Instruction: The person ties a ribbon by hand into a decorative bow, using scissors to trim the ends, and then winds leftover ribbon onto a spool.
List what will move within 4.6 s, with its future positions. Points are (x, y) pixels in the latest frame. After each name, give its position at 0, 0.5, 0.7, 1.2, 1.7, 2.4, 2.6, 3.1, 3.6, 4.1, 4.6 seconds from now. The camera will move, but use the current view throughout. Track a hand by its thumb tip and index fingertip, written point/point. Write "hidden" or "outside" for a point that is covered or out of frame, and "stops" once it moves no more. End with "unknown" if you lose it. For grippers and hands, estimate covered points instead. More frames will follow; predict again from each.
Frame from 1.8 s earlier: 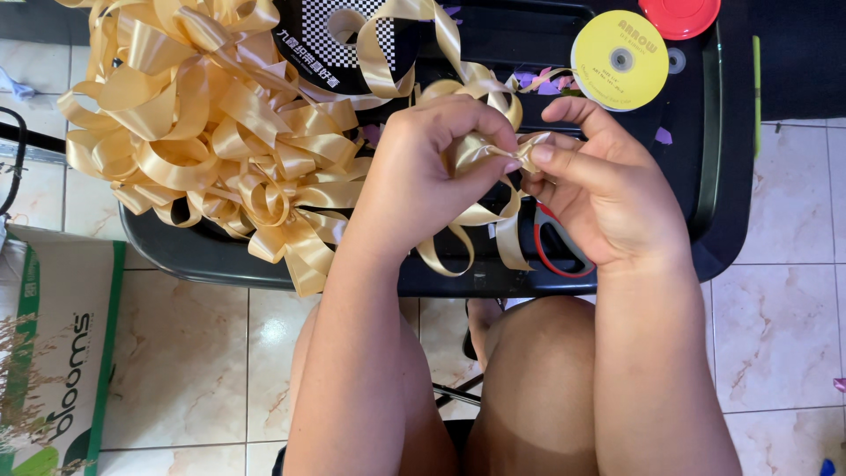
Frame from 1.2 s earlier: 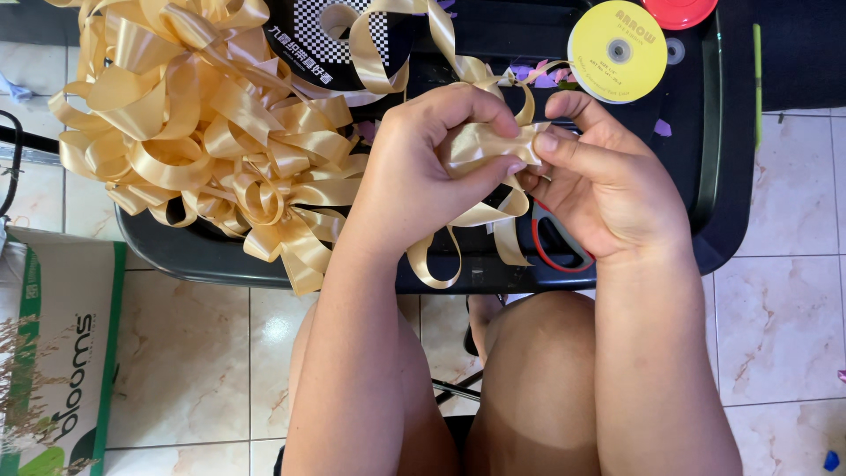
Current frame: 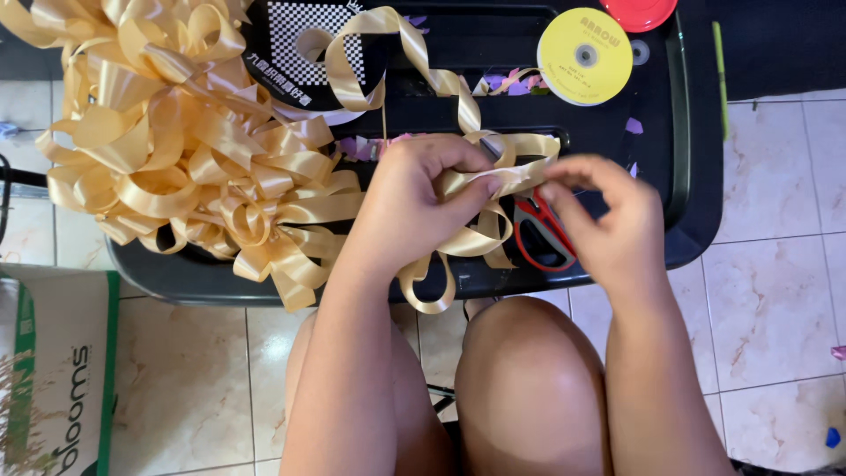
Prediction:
gold ribbon bow: (469, 212) (436, 201) (435, 203) (423, 260) (415, 268) (416, 269) (416, 268) (414, 265) (353, 182) (190, 171) hidden
red-handled scissors: (534, 218) (567, 245) (598, 284) (524, 297) (497, 307) (493, 299) (494, 301) (498, 293) (463, 330) (472, 348) (471, 341)
left hand: (493, 181)/(495, 187) (457, 150)/(448, 163) (464, 152)/(458, 171) (484, 215)/(474, 225) (480, 228)/(469, 238) (477, 230)/(454, 238) (475, 229)/(452, 240) (473, 226)/(455, 236) (358, 208)/(388, 199) (169, 181)/(194, 222) (100, 237)/(49, 213)
right hand: (547, 184)/(543, 174) (593, 285)/(602, 199) (625, 319)/(604, 266) (631, 425)/(521, 292) (582, 405)/(511, 301) (545, 356)/(506, 299) (543, 355)/(508, 303) (548, 347)/(510, 292) (551, 349)/(508, 295) (537, 358)/(497, 301) (537, 360)/(497, 300)

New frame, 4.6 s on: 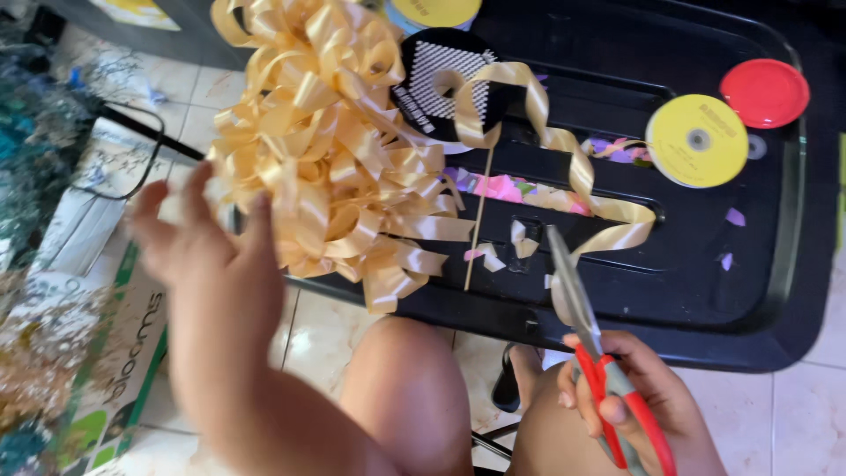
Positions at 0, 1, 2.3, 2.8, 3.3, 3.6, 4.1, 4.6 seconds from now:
red-handled scissors: (595, 357) (694, 289) (723, 264) (728, 263) (726, 264) (720, 260) (758, 236) (758, 236)
black checkered spool of wide gold ribbon: (448, 86) (448, 86) (457, 88) (556, 135) (522, 255) (514, 282) (626, 317) (607, 319)
left hand: (258, 200)/(219, 173) (530, 198)/(520, 145) (463, 140)/(480, 70) (537, 114)/(524, 85) (525, 186)/(539, 185) (525, 203)/(540, 211) (675, 261)/(682, 289) (664, 237)/(684, 263)
right hand: (611, 404)/(571, 339) (655, 317)/(680, 300) (695, 295)/(713, 276) (704, 297)/(716, 278) (703, 299)/(715, 278) (697, 297)/(708, 281) (766, 283)/(684, 263) (737, 322)/(677, 272)

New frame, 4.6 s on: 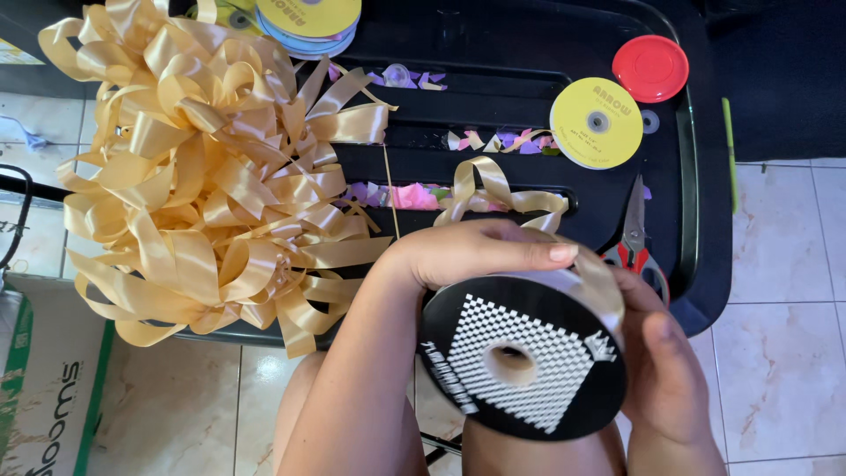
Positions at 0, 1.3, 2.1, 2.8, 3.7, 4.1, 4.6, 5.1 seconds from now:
black checkered spool of wide gold ribbon: (518, 354) (531, 204) (414, 128) (415, 123) (640, 182) (684, 214) (703, 225) (595, 136)
left hand: (567, 253)/(599, 267) (511, 233)/(513, 184) (437, 185)/(446, 114) (457, 194)/(446, 116) (625, 212)/(622, 152) (669, 233)/(667, 169) (725, 302)/(682, 169) (598, 182)/(564, 102)
right hand: (657, 321)/(599, 270) (653, 335)/(624, 295) (515, 320)/(527, 265) (525, 273)/(550, 215) (649, 235)/(679, 198) (690, 239)/(739, 193) (731, 258)/(741, 195) (570, 229)/(599, 192)

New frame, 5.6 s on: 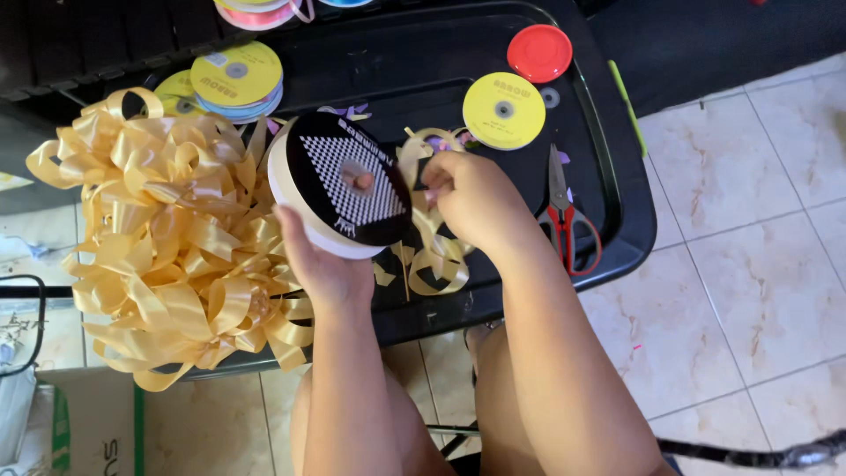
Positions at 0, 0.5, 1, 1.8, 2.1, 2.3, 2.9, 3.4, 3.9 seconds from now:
black checkered spool of wide gold ribbon: (344, 182) (374, 207) (375, 268) (390, 181) (367, 156) (365, 167) (365, 170) (373, 167) (337, 197)
left hand: (268, 212)/(298, 153) (305, 198)/(362, 157) (316, 307)/(383, 239) (242, 165)/(307, 147) (354, 169)/(327, 132) (371, 179)/(339, 143) (366, 212)/(389, 171) (334, 164)/(308, 133) (267, 195)/(315, 152)
right hand: (448, 197)/(423, 193) (418, 115)/(384, 131) (410, 188)/(353, 209) (426, 161)/(416, 137) (372, 182)/(393, 147) (384, 148)/(386, 160) (401, 135)/(406, 178) (414, 135)/(409, 159) (436, 129)/(402, 158)

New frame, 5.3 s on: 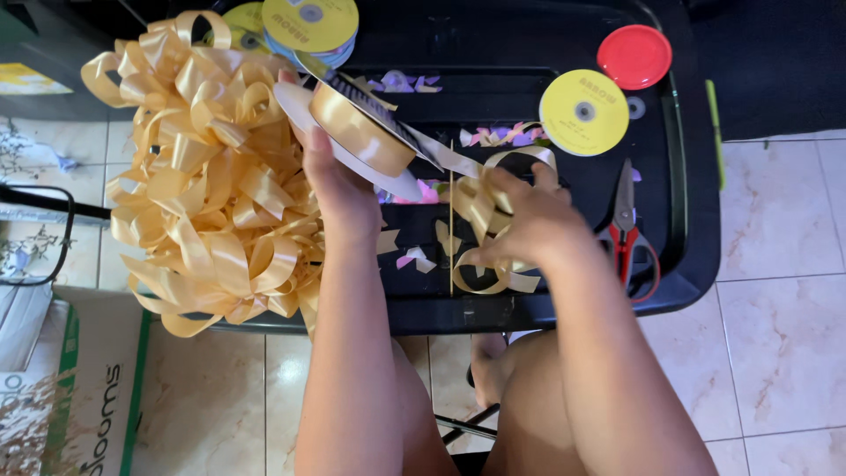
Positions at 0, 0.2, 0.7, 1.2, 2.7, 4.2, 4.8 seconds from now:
black checkered spool of wide gold ribbon: (357, 127) (377, 124) (396, 133) (406, 166) (397, 192) stops
yellow spool of thin gold ribbon: (584, 111) (584, 111) (584, 111) (590, 108) (480, 377) (430, 270) (388, 236)
left hand: (301, 118)/(307, 71) (396, 128)/(283, 72) (458, 154)/(349, 66) (472, 184)/(421, 113) (413, 332)/(409, 278) (403, 302)/(417, 171) (388, 228)/(358, 152)
right hand: (466, 264)/(493, 175) (513, 257)/(496, 179) (470, 141)/(456, 117) (585, 130)/(579, 111) (608, 388)/(609, 389) (510, 215)/(436, 242) (566, 308)/(537, 353)

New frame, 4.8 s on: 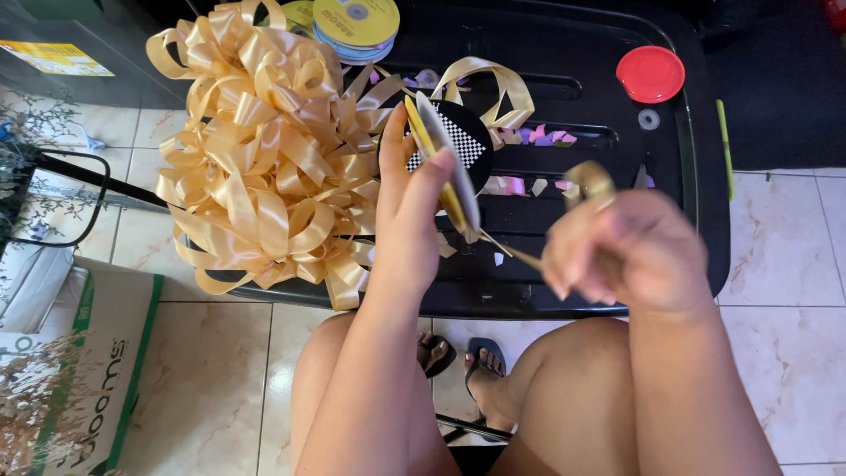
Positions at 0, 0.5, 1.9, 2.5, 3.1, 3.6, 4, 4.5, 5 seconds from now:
yellow spool of thin gold ribbon: (442, 165) (485, 204) (531, 244) (446, 170) (392, 154) (459, 204) (398, 153) (395, 147) (404, 198)
left hand: (443, 157)/(409, 106) (505, 203)/(464, 144) (526, 296)/(542, 154) (405, 160)/(432, 113) (387, 147)/(362, 100) (474, 193)/(428, 136) (343, 144)/(391, 99) (389, 141)/(347, 95) (368, 181)/(390, 119)
right hand: (605, 222)/(573, 273) (635, 134)/(680, 54) (574, 152)/(537, 167) (497, 255)/(490, 275) (553, 279)/(547, 325) (646, 158)/(648, 63) (516, 266)/(479, 257) (709, 136)/(726, 63) (801, 118)/(819, 70)

